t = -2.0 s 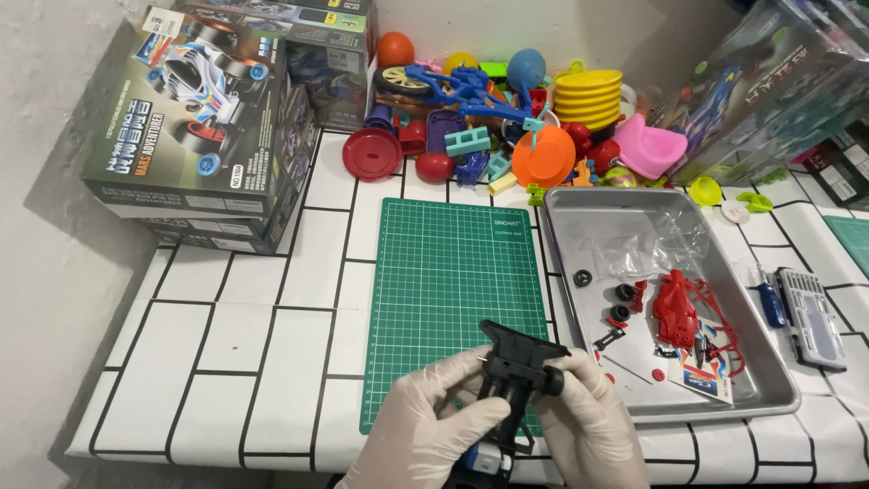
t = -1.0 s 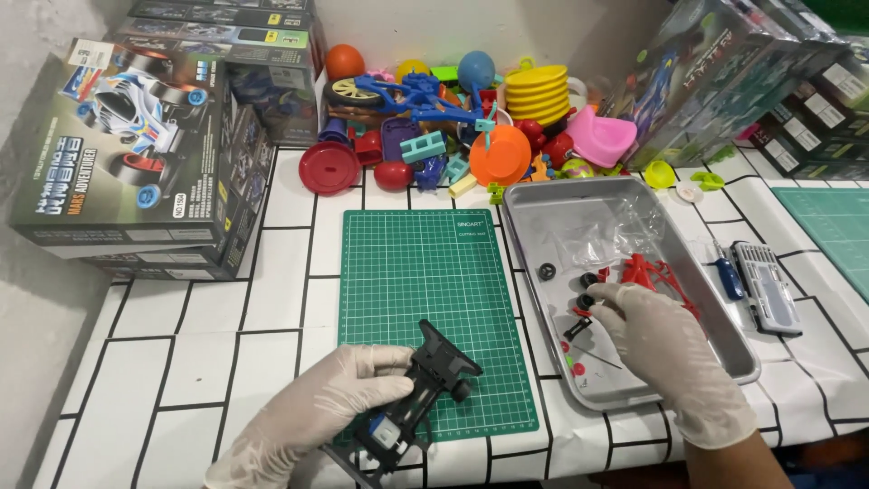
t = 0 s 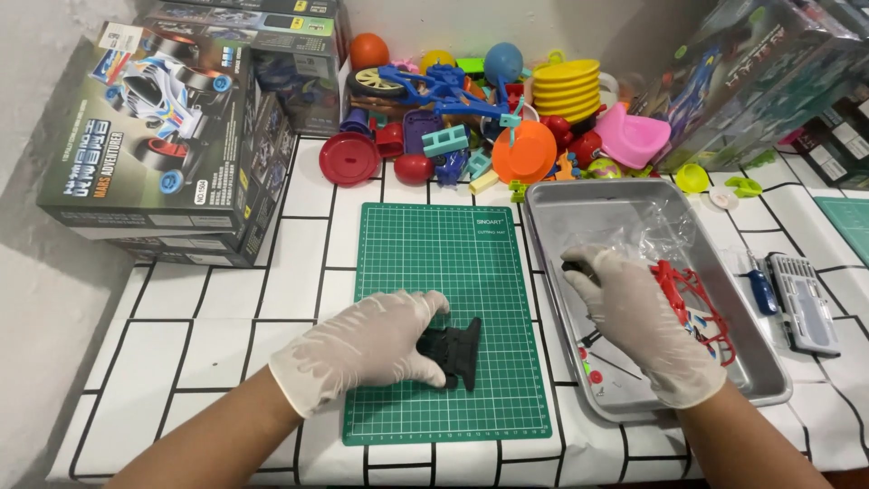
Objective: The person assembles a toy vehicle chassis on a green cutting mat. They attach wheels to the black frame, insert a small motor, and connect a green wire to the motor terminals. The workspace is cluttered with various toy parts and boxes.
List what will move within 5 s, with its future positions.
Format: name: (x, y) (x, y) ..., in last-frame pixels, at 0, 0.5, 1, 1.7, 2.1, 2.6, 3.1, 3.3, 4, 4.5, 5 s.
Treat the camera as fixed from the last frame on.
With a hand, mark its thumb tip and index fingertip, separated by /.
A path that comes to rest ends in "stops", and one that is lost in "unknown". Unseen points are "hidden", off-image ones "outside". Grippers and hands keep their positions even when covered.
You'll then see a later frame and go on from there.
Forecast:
black toy car chassis: (432, 350) (437, 362) (467, 434) (478, 462) (480, 467) (486, 480) (482, 483) (481, 482) (473, 441) stops
black toy wheel: (573, 266) (521, 322) (511, 356) (513, 403) (517, 410) (526, 422) (520, 427) (518, 425) (498, 380) (497, 390) (495, 388)
left hand: (442, 386)/(444, 309) (466, 407)/(438, 344) outside/(491, 385) outside/(499, 410) outside/(502, 415) outside/(508, 427) outside/(507, 433) outside/(502, 432) (500, 480)/(483, 387) (471, 475)/(479, 391) (476, 473)/(482, 382)
right hand: (568, 274)/(562, 255) (528, 334)/(515, 318) (520, 360)/(509, 353) (531, 404)/(520, 401) (531, 409)/(520, 407) (535, 424)/(518, 421) (536, 432)/(532, 436) (530, 430)/(526, 433) outside/(508, 364) (490, 488)/(515, 368) outside/(511, 376)

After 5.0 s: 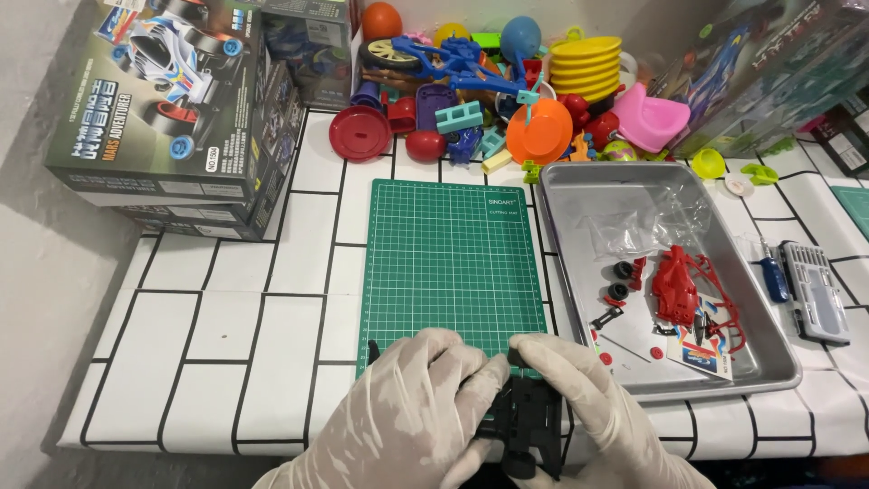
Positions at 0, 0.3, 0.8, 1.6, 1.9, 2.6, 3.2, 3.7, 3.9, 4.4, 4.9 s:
black toy car chassis: (490, 414) (493, 414) (492, 410) (476, 333) (482, 331) (482, 292) (475, 292) (479, 297) (481, 301) (480, 302) (472, 285)
black toy wheel: (517, 357) (517, 359) (515, 357) (463, 286) (458, 281) (458, 241) (447, 242) (451, 247) (454, 250) (454, 254) (437, 244)
left hand: (493, 441)/(502, 352) (498, 424)/(506, 352) (503, 430)/(504, 348) (481, 339)/(480, 313) (484, 322)/(489, 329) (484, 281)/(480, 288) (475, 280)/(471, 287) (479, 285)/(476, 293) (480, 288)/(478, 297) (482, 293)/(483, 296) (472, 275)/(468, 281)
right hand: (508, 458)/(532, 346) (509, 448)/(531, 348) (508, 437)/(529, 348) (528, 319)/(524, 310) (531, 297)/(526, 277) (539, 301)/(529, 246) (528, 289)/(523, 271) (517, 290)/(528, 245) (517, 287)/(525, 247) (521, 282)/(523, 251) (540, 294)/(530, 267)

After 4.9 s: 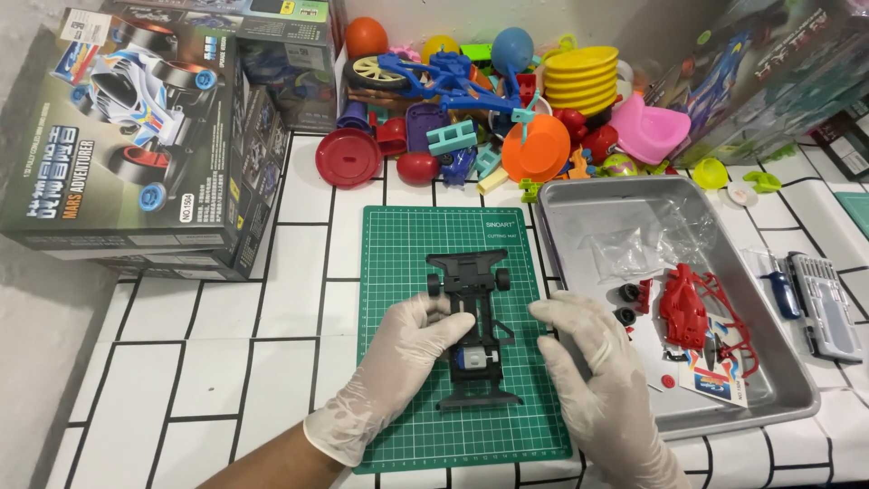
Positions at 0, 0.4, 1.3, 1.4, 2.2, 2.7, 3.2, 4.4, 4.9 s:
black toy car chassis: (472, 327) (459, 322) (454, 319) (457, 322) (464, 332) (461, 315) (462, 309) (460, 332) (453, 404)
black toy wheel: (433, 284) (416, 283) (422, 283) (425, 283) (431, 292) (414, 281) (409, 286) (401, 335) (402, 446)
small green gear: hidden (606, 381) (606, 381) (606, 381) hidden hidden hidden (599, 357) (517, 404)
left hand: (472, 317)/(468, 323) (457, 309)/(457, 313) (454, 308)/(459, 308) (457, 310)/(458, 312) (454, 309)/(465, 309) (442, 291)/(455, 285) (441, 293)/(454, 283) (438, 335)/(449, 324) (444, 419)/(441, 406)
right hand: (546, 341)/(534, 311) (662, 338)/(680, 395) (690, 381)/(687, 370) (655, 394)/(652, 378) (601, 383)/(602, 380) (612, 374)/(606, 373) (604, 374)/(622, 380) (606, 370)/(607, 364) (533, 405)/(528, 401)

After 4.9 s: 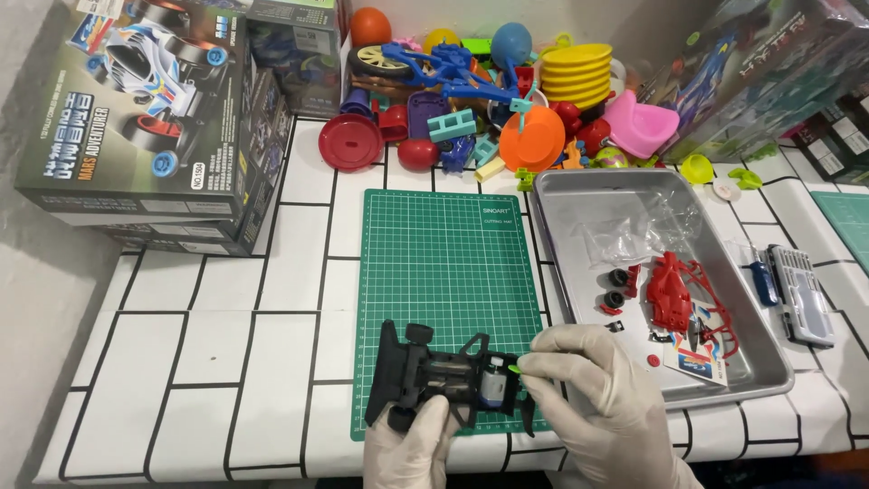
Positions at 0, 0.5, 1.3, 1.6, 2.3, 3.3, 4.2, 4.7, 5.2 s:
black toy car chassis: (451, 379) (456, 392) (458, 394) (458, 391) (446, 389) (439, 380) (447, 342) (445, 366) (448, 373)
black toy wheel: (401, 418) (406, 440) (408, 442) (407, 437) (394, 434) (387, 421) (414, 369) (425, 412) (424, 415)
small green gear: (515, 368) (512, 372) (512, 375) (514, 375) (508, 377) (500, 373) (493, 342) (490, 327) (471, 391)
left hand: (442, 393)/(439, 382) (454, 417)/(415, 366) (457, 413)/(410, 351) (453, 411)/(413, 360) (441, 410)/(418, 375) (427, 403)/(403, 363) (391, 342)/(427, 315) (400, 406)/(377, 364) (472, 397)/(472, 385)
right hand: (530, 370)/(525, 365) (525, 374)/(522, 368) (525, 380)/(518, 372) (525, 377)/(523, 372) (511, 374)/(518, 380) (511, 375)/(513, 368) (479, 329)/(483, 329) (501, 323)/(496, 327) (479, 390)/(481, 400)

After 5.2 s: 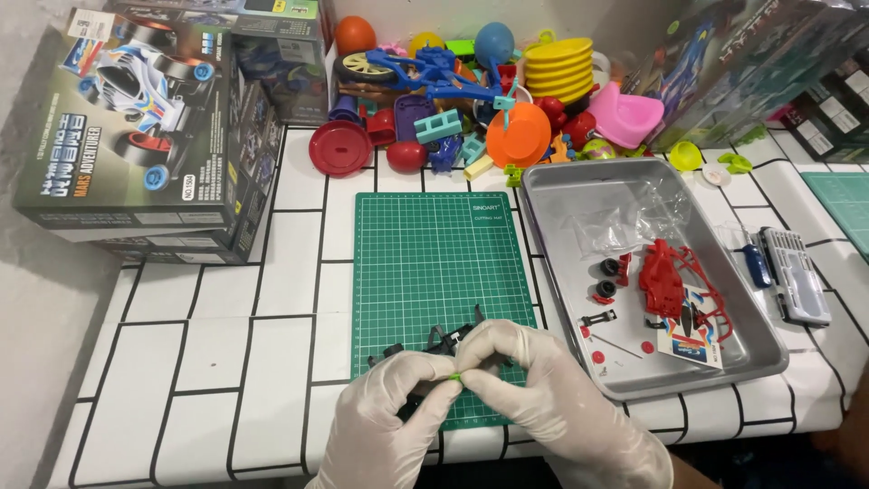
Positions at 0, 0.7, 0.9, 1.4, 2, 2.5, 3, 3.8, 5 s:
small green gear: (455, 376) (429, 291) (430, 293) (432, 295) stops
black toy wheel: (606, 288) (606, 288) (606, 288) (607, 290) (645, 335) (617, 336) (610, 323) (591, 293) (476, 312)
thin metal axle rod: (615, 345) (615, 345) (615, 345) (615, 345) (615, 345) (615, 345) (593, 326) (551, 291) (431, 288)
left hand: (456, 383)/(456, 371) (421, 298)/(427, 301) (425, 287)/(421, 302) (428, 290)/(423, 301) (429, 291)/(425, 303) (430, 293)/(426, 304) (464, 298)/(457, 292) (506, 303)/(509, 265) (446, 295)/(450, 292)
right hand: (463, 376)/(465, 384) (637, 287)/(631, 272) (614, 292)/(609, 277) (604, 297)/(611, 294) (633, 343)/(617, 335) (669, 356)/(620, 353) (676, 340)/(651, 363) (555, 303)/(556, 309) (476, 332)/(471, 292)

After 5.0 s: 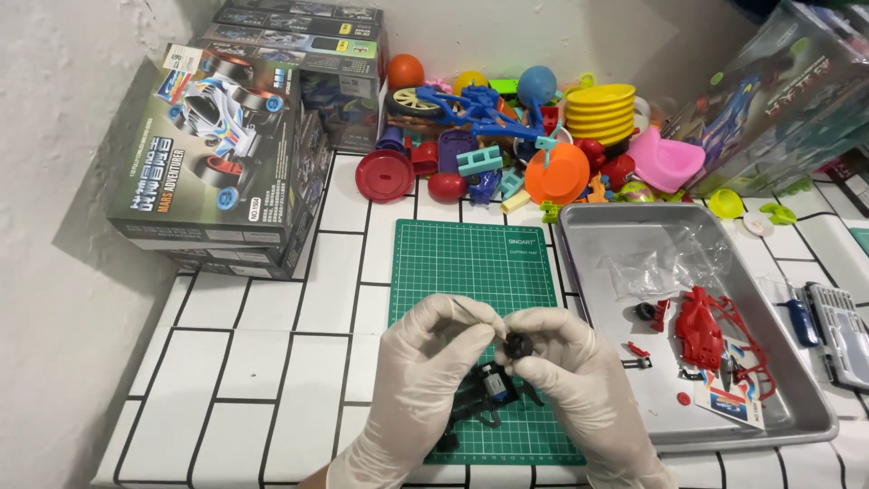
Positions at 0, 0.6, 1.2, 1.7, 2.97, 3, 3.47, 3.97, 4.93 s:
black toy wheel: (517, 346) (535, 379) (539, 384) (546, 383) (537, 468) (537, 468) (540, 386) (541, 342) hidden
thin metal axle rod: (478, 321) (495, 361) (500, 353) (504, 346) (550, 410) (550, 411) (555, 365) hidden hidden
left hand: (493, 329)/(498, 326) (518, 371)/(524, 367) (531, 378)/(535, 378) (529, 358)/(534, 359) (548, 407)/(561, 441) (550, 408)/(562, 446) (550, 371)/(562, 370) (533, 335)/(540, 321) (543, 341)/(540, 336)
right hand: (517, 366)/(512, 325) (542, 401)/(531, 361) (545, 402)/(534, 361) (550, 397)/(544, 358) (524, 430)/(557, 356) (524, 432)/(556, 358) (567, 382)/(570, 345) (549, 323)/(572, 336) (654, 322)/(620, 318)

